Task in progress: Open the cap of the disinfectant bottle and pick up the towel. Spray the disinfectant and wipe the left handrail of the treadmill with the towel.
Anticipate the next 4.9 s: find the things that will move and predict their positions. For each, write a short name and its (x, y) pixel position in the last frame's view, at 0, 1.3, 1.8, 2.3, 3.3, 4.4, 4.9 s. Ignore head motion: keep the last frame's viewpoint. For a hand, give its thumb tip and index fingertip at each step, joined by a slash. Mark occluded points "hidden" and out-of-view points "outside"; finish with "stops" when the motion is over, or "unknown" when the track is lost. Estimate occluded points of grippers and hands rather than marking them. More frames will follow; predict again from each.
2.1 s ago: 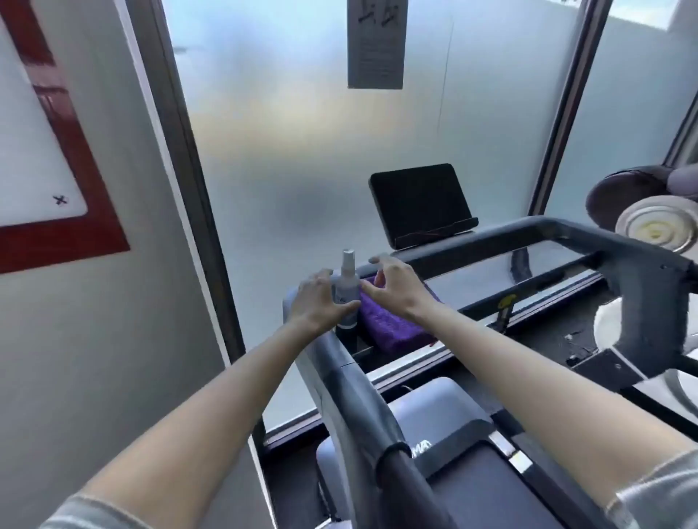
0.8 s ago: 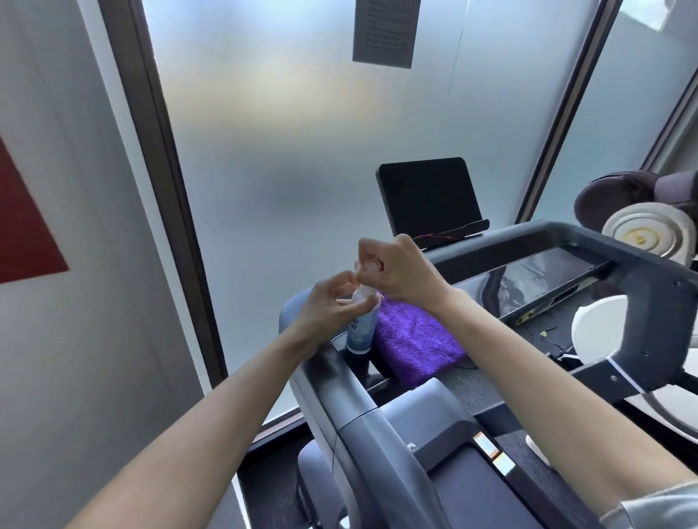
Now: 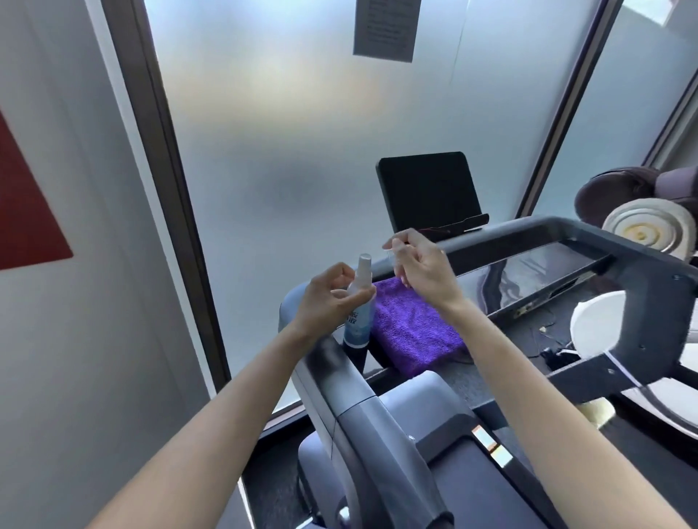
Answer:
white spray bottle with blue label: (360, 308) (353, 304) (365, 289) (389, 262) (468, 325) (580, 371) hidden
small clear bottle cap: (398, 248) (364, 357) stops
purple towel: (414, 326) (414, 326) (414, 326) (414, 326) (414, 326) (474, 357) hidden
left hand: (381, 288)/(359, 288) (368, 295)/(359, 282) (385, 289)/(351, 240) (415, 299)/(350, 216) (406, 303)/(373, 297) (469, 301)/(435, 281) unknown
right hand: (395, 242)/(388, 252) (390, 309)/(392, 291) (354, 273)/(376, 224) (377, 246)/(406, 200) (443, 315)/(453, 255) (535, 351)/(562, 266) unknown

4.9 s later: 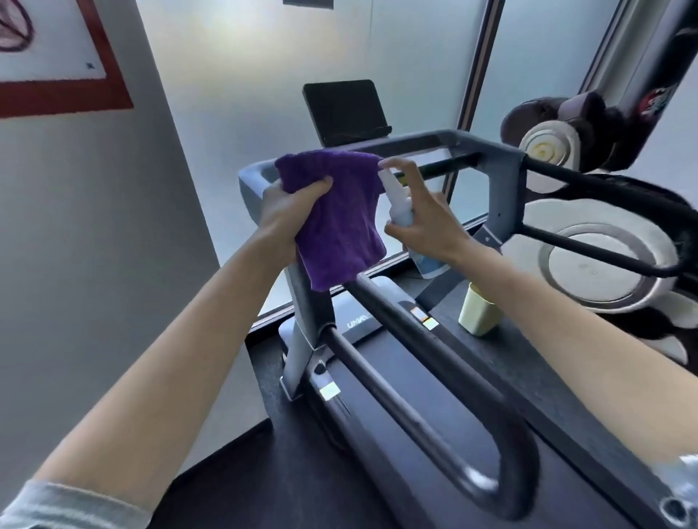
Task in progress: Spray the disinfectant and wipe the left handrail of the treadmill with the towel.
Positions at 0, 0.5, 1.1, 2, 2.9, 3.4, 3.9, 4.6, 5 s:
white spray bottle with blue label: (411, 226) (562, 335) (575, 375) (390, 262) (415, 261) (480, 295) (516, 317) (611, 405) (598, 392)
purple towel: (334, 214) (417, 376) (438, 471) (339, 338) (327, 333) (347, 350) (372, 378) (400, 434) (439, 395)
left hand: (333, 177)/(321, 172) (397, 330)/(379, 321) (410, 417)/(401, 425) (320, 298)/(312, 308) (312, 294)/(300, 304) (328, 313)/(324, 321) (355, 340)/(340, 350) (381, 389)/(365, 400) (416, 343)/(416, 354)
right hand: (390, 225)/(381, 167) (536, 344)/(531, 283) (541, 366)/(539, 309) (373, 260)/(359, 226) (397, 260)/(383, 224) (448, 294)/(446, 251) (480, 317)/(488, 276) (557, 394)/(588, 358) (547, 378)/(580, 337)

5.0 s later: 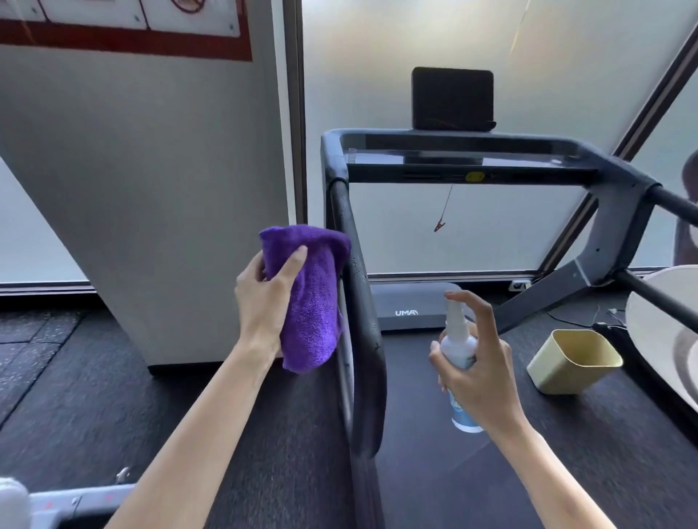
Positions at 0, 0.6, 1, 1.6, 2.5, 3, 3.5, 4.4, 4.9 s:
white spray bottle with blue label: (460, 368) (453, 333) (435, 319) (433, 298) (400, 232) (403, 225) (405, 232) (420, 257) (431, 272)
purple towel: (309, 293) (374, 290) (369, 287) (366, 276) (350, 188) (354, 191) (355, 202) (360, 245) (362, 266)
left hand: (305, 246)/(303, 255) (419, 319)/(401, 298) (403, 314)/(395, 298) (384, 286)/(374, 287) (368, 188)/(353, 188) (369, 189)/(360, 186) (369, 194)/(358, 194) (385, 245)/(368, 244) (389, 263)/(375, 259)
right hand: (435, 347)/(449, 300) (432, 316)/(448, 271) (412, 301)/(430, 258) (411, 282)/(425, 240) (387, 226)/(394, 185) (389, 217)/(398, 177) (389, 223)/(401, 183) (403, 247)/(417, 203) (412, 261)/(430, 215)

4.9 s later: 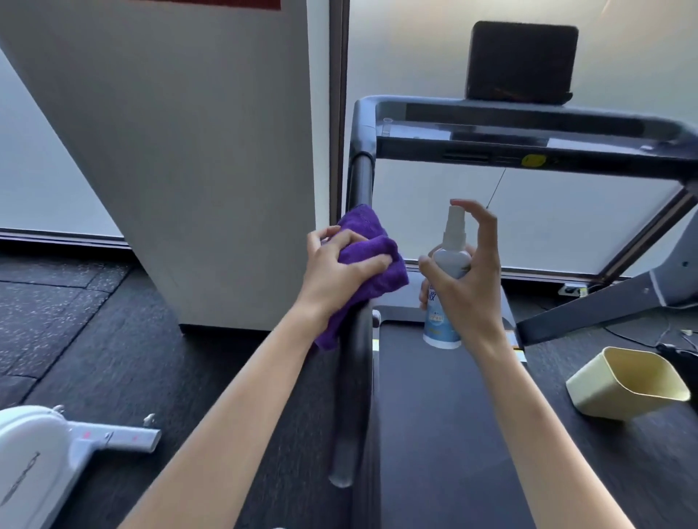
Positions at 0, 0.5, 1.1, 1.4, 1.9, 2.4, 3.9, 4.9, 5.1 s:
white spray bottle with blue label: (447, 280) (426, 256) (414, 236) (411, 264) (423, 313) (430, 442) outside outside (402, 517)
purple towel: (363, 262) (359, 213) (356, 209) (354, 256) (347, 314) (308, 380) (351, 366) (342, 390) (330, 440)
left hand: (397, 262)/(381, 255) (375, 175)/(369, 203) (384, 181)/(375, 208) (385, 240)/(379, 255) (387, 303)/(378, 309) (329, 351)/(335, 348) (398, 367)/(336, 311) (358, 392)/(340, 346) (336, 452)/(343, 449)
right hand: (426, 263)/(454, 207) (408, 240)/(429, 185) (397, 219)/(420, 167) (390, 243)/(418, 193) (399, 289)/(425, 236) (409, 398)/(440, 351) (426, 513)/(453, 471) (398, 496)/(422, 449) (384, 473)/(406, 424)

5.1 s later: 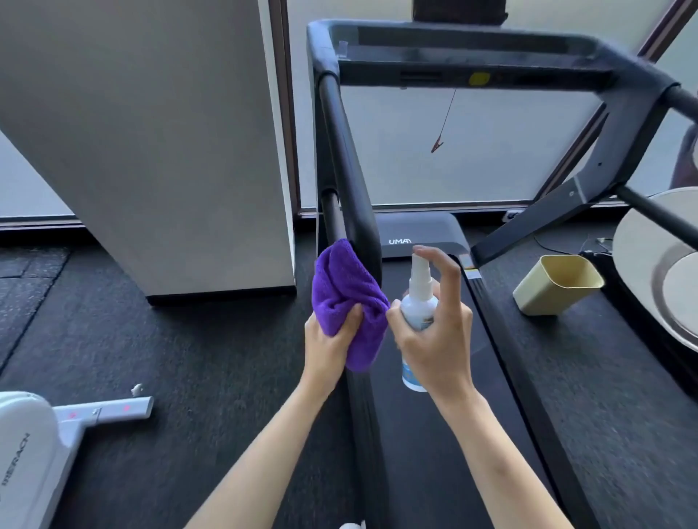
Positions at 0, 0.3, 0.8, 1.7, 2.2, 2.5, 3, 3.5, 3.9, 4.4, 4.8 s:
white spray bottle with blue label: (419, 323) (363, 328) (289, 285) (308, 197) (304, 195) (298, 210) (285, 249) (276, 277) (278, 310) (278, 280) (288, 251)
purple towel: (349, 300) (278, 282) (256, 227) (291, 173) (291, 170) (289, 170) (289, 188) (286, 210) (284, 210) (318, 177) (329, 205)
left hand: (358, 303)/(359, 309) (283, 265)/(287, 274) (265, 205)/(267, 214) (300, 159)/(304, 172) (300, 154)/(306, 168) (300, 156)/(305, 166) (301, 176)/(305, 184) (299, 199)/(300, 210) (297, 201)/(298, 208) (325, 170)/(328, 174) (334, 201)/(355, 194)
right hand: (399, 306)/(415, 253) (353, 311)/(364, 261) (294, 274)/(307, 233) (314, 200)/(328, 167) (311, 197)/(324, 170) (305, 213)/(323, 182) (297, 249)/(318, 222) (292, 275)/(313, 253) (296, 308)/(316, 292) (295, 279)/(312, 253) (302, 251)/(320, 221)

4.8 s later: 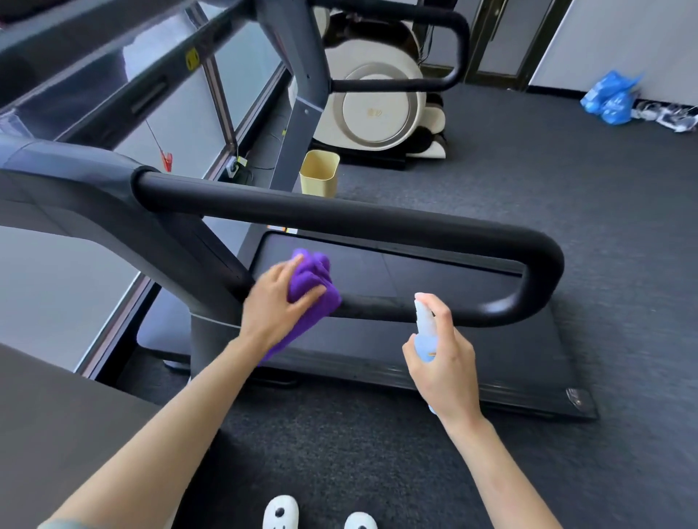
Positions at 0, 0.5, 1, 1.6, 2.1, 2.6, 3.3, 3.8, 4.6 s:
white spray bottle with blue label: (428, 351) (414, 340) (437, 341) (511, 355) (557, 368) (585, 367) (552, 364) (429, 343) (503, 358)
purple towel: (306, 296) (289, 299) (310, 302) (321, 306) (455, 318) (465, 319) (370, 330) (307, 316) (424, 327)
left hand: (320, 284)/(302, 259) (301, 273)/(292, 275) (325, 277)/(314, 278) (341, 283)/(327, 278) (478, 303)/(457, 292) (479, 299)/(462, 293) (364, 294)/(362, 293) (275, 284)/(287, 301) (408, 293)/(409, 303)
right hand: (412, 339)/(418, 295) (398, 332)/(404, 288) (422, 330)/(429, 287) (491, 342)/(509, 301) (534, 345)/(569, 312) (568, 342)/(602, 307) (528, 339)/(560, 300) (403, 326)/(417, 286) (477, 339)/(497, 298)

